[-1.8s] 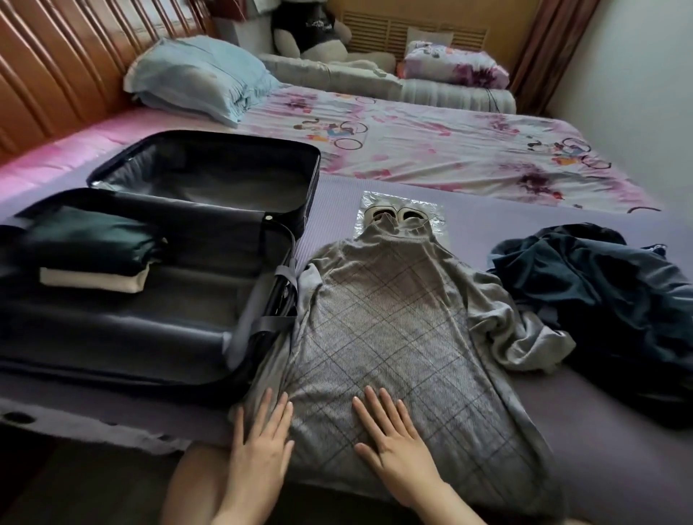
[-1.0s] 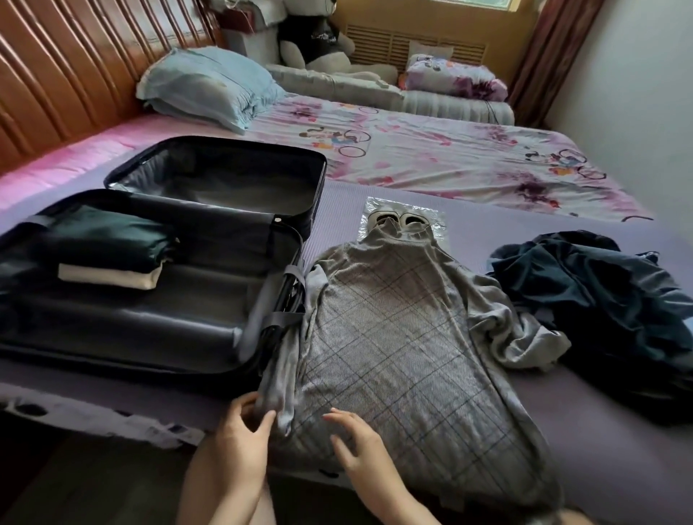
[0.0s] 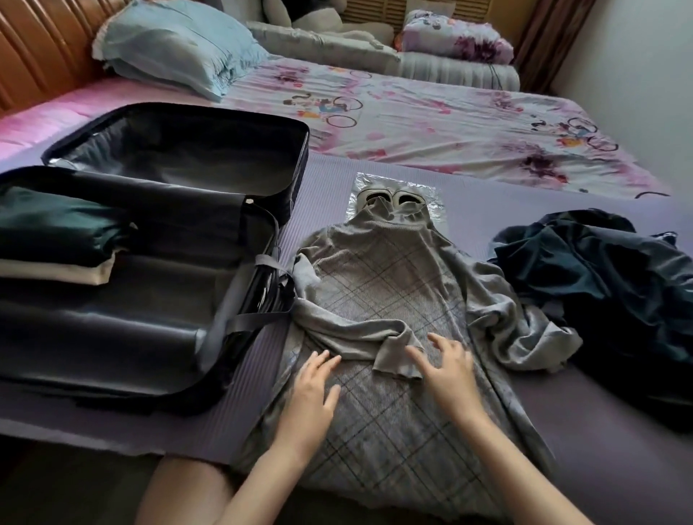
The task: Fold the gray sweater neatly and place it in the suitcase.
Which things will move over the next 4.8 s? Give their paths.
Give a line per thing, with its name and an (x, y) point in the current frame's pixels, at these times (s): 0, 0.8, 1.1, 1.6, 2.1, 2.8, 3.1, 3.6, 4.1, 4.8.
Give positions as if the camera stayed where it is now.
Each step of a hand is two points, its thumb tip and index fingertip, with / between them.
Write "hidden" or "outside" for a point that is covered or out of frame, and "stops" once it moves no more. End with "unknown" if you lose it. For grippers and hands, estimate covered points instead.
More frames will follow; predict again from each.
left hand: (338, 378)/(338, 346) (346, 342)/(357, 312) (349, 337)/(354, 312) (350, 333)/(345, 306) (349, 333)/(346, 311) (330, 306)/(326, 276) (335, 314)/(319, 291) (317, 321)/(310, 291) (332, 299)/(329, 275) (343, 259)/(335, 239)
right hand: (410, 347)/(428, 332) (382, 372)/(388, 348) (442, 293)/(437, 300) (386, 285)/(386, 264) (362, 255)/(360, 258) (313, 252)/(308, 234) (315, 216)/(317, 227) (320, 215)/(326, 216) (379, 256)/(388, 260) (399, 240)/(410, 239)

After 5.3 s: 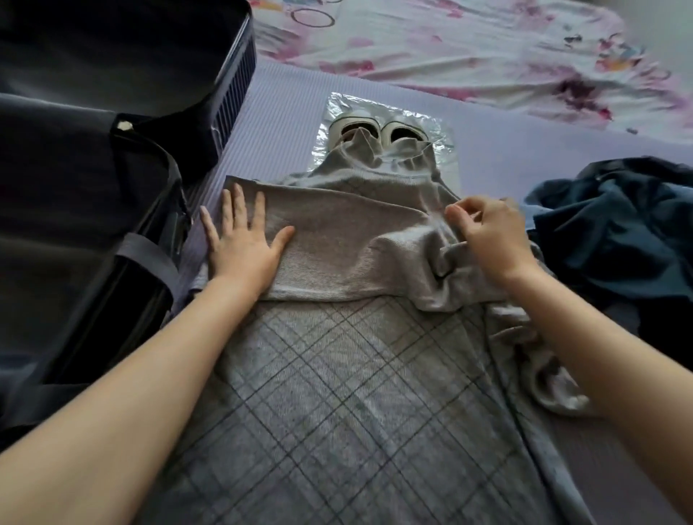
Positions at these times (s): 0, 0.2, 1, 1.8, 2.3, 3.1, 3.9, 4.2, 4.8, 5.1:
gray plaid sweater: (357, 341) (349, 341) (351, 339) (363, 349) (368, 343) (374, 336) (355, 328) (350, 325) (373, 333) (387, 345)
left hand: (288, 226)/(255, 189) (343, 235)/(320, 189) (369, 278)/(349, 229) (511, 349)/(498, 292) (547, 310)/(543, 250) (512, 336)/(512, 292) (518, 339)/(506, 287) (523, 338)/(511, 275) (568, 299)/(558, 279) (658, 311)/(649, 299)
right hand: (446, 202)/(446, 211) (456, 245)/(464, 239) (530, 290)/(546, 267) outside outside (624, 292)/(650, 298) (581, 236)/(570, 227) (600, 223)/(592, 209) outside outside

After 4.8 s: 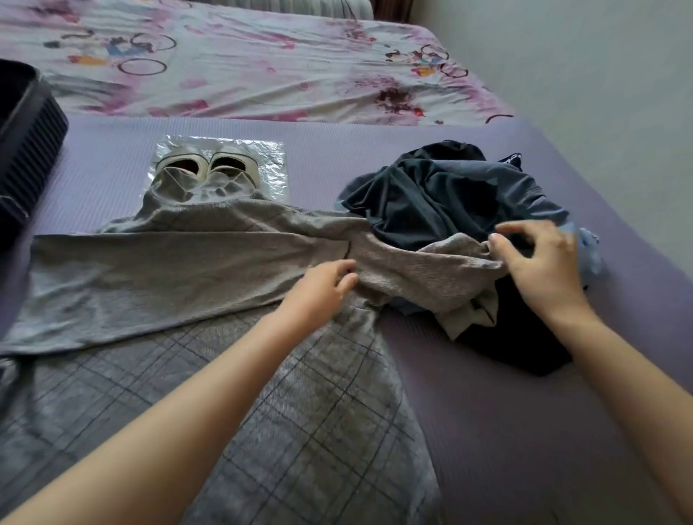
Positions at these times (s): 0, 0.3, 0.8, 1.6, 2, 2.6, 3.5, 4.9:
gray plaid sweater: (189, 346) (199, 353) (204, 353) (184, 344) (183, 350) (191, 350) (205, 350) (219, 353)
left hand: (356, 270)/(356, 256) (395, 263)/(401, 255) (370, 296)/(372, 288) (232, 323)/(251, 321) (164, 338)/(180, 343) (175, 431)/(178, 399) (122, 271)/(110, 242) (224, 305)/(216, 261)
right hand: (486, 234)/(489, 229) (480, 252)/(488, 256) (399, 335)/(392, 319) (340, 310)/(352, 319) (275, 331)/(259, 313) (328, 303)/(326, 299) (271, 277)/(277, 239) (344, 193)/(333, 178)

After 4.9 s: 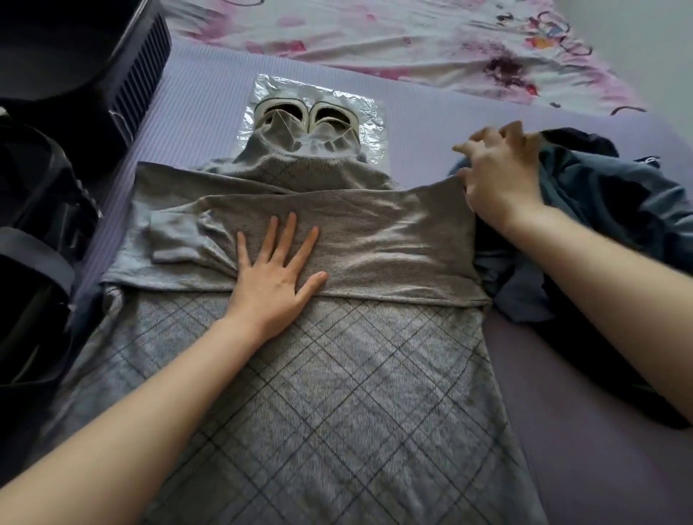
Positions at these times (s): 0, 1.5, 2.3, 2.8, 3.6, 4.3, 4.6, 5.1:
gray plaid sweater: (298, 319) (296, 345) (324, 348) (348, 347) (365, 381) (365, 379) (362, 380) (365, 360)
left hand: (324, 273)/(316, 223) (95, 436)/(82, 415) (248, 462)/(255, 402) (257, 519)/(247, 448) outside outside outside (261, 452)/(272, 420)
right hand: (472, 171)/(459, 151) (135, 240)/(158, 244) (296, 210)/(286, 229) (333, 290)/(361, 276) outside/(387, 485) outside outside (376, 468)/(383, 439)

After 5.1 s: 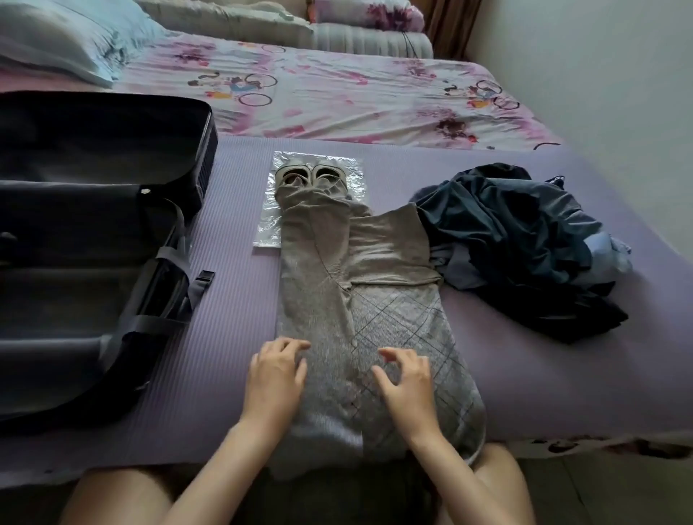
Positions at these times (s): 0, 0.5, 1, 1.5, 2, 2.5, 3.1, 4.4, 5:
gray plaid sweater: (360, 305) (353, 297) (353, 296) (341, 289) (329, 289) (325, 300) (324, 310) (325, 313) (327, 303)
left hand: (305, 357)/(309, 342) (422, 255)/(407, 248) (419, 259)/(403, 251) (350, 234)/(354, 230) (289, 257)/(288, 253) (299, 387)/(303, 377) (311, 428)/(312, 424) (284, 392)/(280, 382) (288, 336)/(280, 324)
right hand: (371, 365)/(375, 351) (441, 336)/(455, 339) (437, 330)/(448, 333) (369, 333)/(384, 338) (326, 366)/(323, 354) (350, 412)/(358, 411) (371, 449)/(370, 453) (389, 406)/(394, 407) (378, 351)/(383, 355)

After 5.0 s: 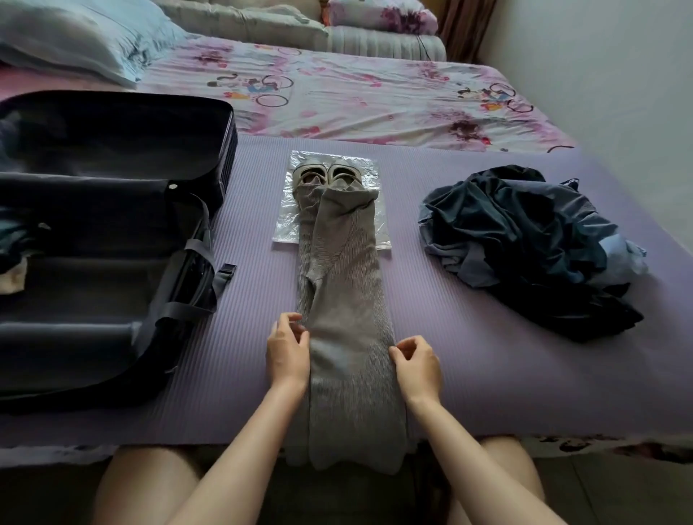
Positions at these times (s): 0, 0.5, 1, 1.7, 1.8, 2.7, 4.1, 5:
gray plaid sweater: (343, 298) (342, 303) (342, 316) (346, 325) (346, 325) (344, 293) (340, 307) (339, 277)
left hand: (305, 329)/(298, 317) (303, 425)/(290, 417) (307, 465)/(290, 452) (291, 439)/(283, 419) (290, 424)/(288, 406) (296, 371)/(291, 369) (301, 383)/(306, 365) (304, 304)/(289, 293)
right hand: (393, 346)/(398, 349) (388, 431)/(404, 427) (386, 466)/(400, 470) (412, 442)/(415, 420) (417, 431)/(410, 417) (390, 371)/(398, 367) (410, 383)/(398, 369) (387, 306)/(394, 293)

